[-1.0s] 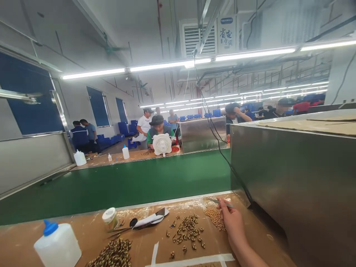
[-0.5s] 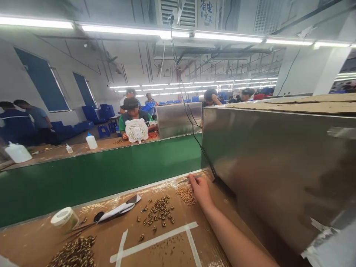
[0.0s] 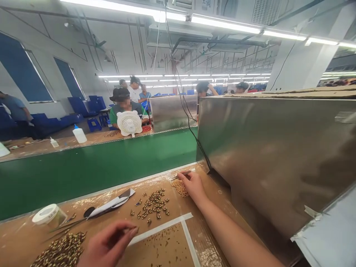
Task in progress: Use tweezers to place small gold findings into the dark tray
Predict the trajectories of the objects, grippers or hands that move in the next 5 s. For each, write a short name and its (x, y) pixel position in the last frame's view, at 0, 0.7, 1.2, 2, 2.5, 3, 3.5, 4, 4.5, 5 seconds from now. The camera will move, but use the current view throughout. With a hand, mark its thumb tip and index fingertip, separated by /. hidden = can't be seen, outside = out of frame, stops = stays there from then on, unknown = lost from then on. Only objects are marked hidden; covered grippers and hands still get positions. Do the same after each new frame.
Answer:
metal tweezers: (181, 174) (179, 179) (172, 194) (167, 201) (166, 200) (166, 200) (165, 203) (188, 173) (228, 238) (225, 242)
left hand: (140, 219)/(138, 221) (142, 208)/(143, 205) (143, 212)/(148, 215) (147, 210)/(151, 218) (147, 210)/(152, 221) (148, 210)/(150, 223) (146, 213)/(144, 228) (143, 210)/(146, 222) (145, 214)/(149, 225) (147, 215)/(150, 225)
right hand: (178, 173)/(177, 175) (176, 178)/(176, 180) (167, 193)/(167, 197) (163, 202)/(162, 204) (164, 198)/(164, 203) (164, 197)/(164, 202) (164, 197)/(164, 201) (186, 168)/(185, 174) (224, 232)/(224, 242) (222, 237)/(223, 250)

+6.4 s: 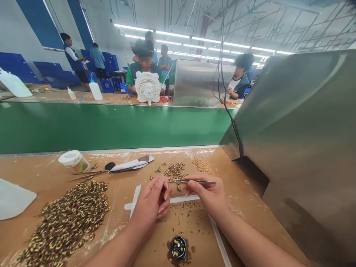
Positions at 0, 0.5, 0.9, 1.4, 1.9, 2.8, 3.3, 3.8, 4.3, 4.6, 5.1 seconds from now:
metal tweezers: (192, 182) (193, 182) (193, 183) (193, 182) (187, 196) (187, 215) (187, 215) (184, 205) (208, 165) (208, 165) (199, 173)
left hand: (167, 174)/(167, 189) (167, 176)/(169, 192) (167, 176)/(170, 191) (170, 177)/(174, 190) (166, 176)/(161, 192) (173, 184)/(175, 180) (174, 181)/(176, 181) (174, 180)/(173, 180) (177, 181)/(177, 182) (178, 182)/(178, 183) (178, 185)/(176, 179)
right hand: (186, 182)/(183, 180) (187, 182)/(185, 181) (186, 183)/(183, 183) (188, 180)/(185, 184) (188, 190)/(185, 197) (181, 223)/(185, 229) (181, 223)/(186, 229) (182, 199)/(182, 206) (212, 159)/(215, 167) (212, 159)/(213, 165) (198, 166)/(195, 175)

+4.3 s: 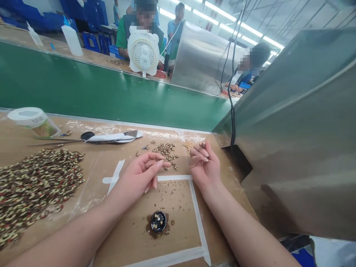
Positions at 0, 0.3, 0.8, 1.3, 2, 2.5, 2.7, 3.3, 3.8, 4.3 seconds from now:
metal tweezers: (200, 147) (200, 147) (189, 154) (174, 193) (175, 190) (188, 155) (188, 156) (188, 156) (189, 157) (194, 153)
left hand: (164, 160)/(163, 161) (165, 161)/(164, 163) (164, 164)/(163, 158) (164, 162)/(161, 158) (166, 163)/(161, 160) (166, 165)/(162, 159) (167, 165)/(163, 159) (167, 166)/(162, 159) (167, 165)/(158, 162) (163, 159)/(155, 146)
right hand: (205, 141)/(206, 150) (206, 142)/(205, 148) (190, 147)/(185, 156) (163, 205)/(168, 210) (170, 185)/(171, 197) (186, 149)/(183, 158) (185, 149)/(183, 158) (184, 150)/(181, 159) (184, 150)/(182, 160) (189, 146)/(187, 157)

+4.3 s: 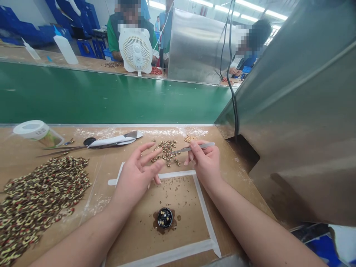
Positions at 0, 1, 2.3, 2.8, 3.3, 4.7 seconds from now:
metal tweezers: (193, 148) (189, 144) (194, 193) (232, 168) (230, 155) (224, 155)
left hand: (162, 157)/(154, 145) (74, 179)/(74, 180) (69, 192)/(73, 199) (84, 191)/(81, 197) (76, 190)/(83, 185) (124, 171)/(117, 170)
right hand: (188, 142)/(187, 153) (184, 139)/(177, 145) (201, 191)/(184, 188) (242, 168)/(218, 163) (228, 149)/(217, 151) (222, 150)/(215, 154)

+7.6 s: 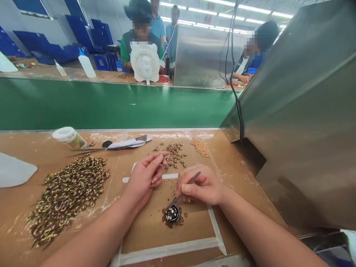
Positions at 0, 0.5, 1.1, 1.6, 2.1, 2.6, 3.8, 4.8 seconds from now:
metal tweezers: (185, 188) (184, 192) (184, 192) (190, 162) (179, 173) (173, 177) (194, 153) (192, 155)
left hand: (166, 155)/(169, 154) (165, 158)/(168, 154) (163, 161)/(167, 153) (160, 152)/(162, 153) (148, 146)/(147, 143) (144, 144)/(141, 148) (170, 160)/(165, 158) (171, 162)/(161, 161)
right hand: (182, 188)/(181, 197) (175, 199)/(181, 207) (176, 200)/(181, 207) (190, 154)/(187, 163) (173, 171)/(175, 182) (168, 175)/(169, 185) (193, 147)/(188, 153) (192, 150)/(187, 155)

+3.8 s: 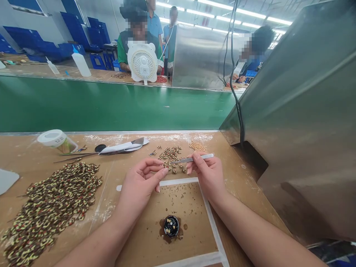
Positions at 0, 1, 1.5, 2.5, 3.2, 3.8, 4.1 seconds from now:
metal tweezers: (194, 159) (193, 162) (193, 163) (184, 159) (212, 149) (204, 159) (196, 169)
left hand: (169, 167)/(163, 164) (170, 169)/(159, 167) (167, 168)/(154, 173) (144, 153)/(147, 159) (145, 154)/(148, 162) (159, 159)/(163, 168) (168, 164)/(171, 177)
right hand: (193, 153)/(188, 159) (192, 156)/(187, 162) (191, 157)/(187, 165) (178, 155)/(177, 160) (210, 141)/(216, 154) (206, 152)/(196, 161) (195, 167)/(186, 173)

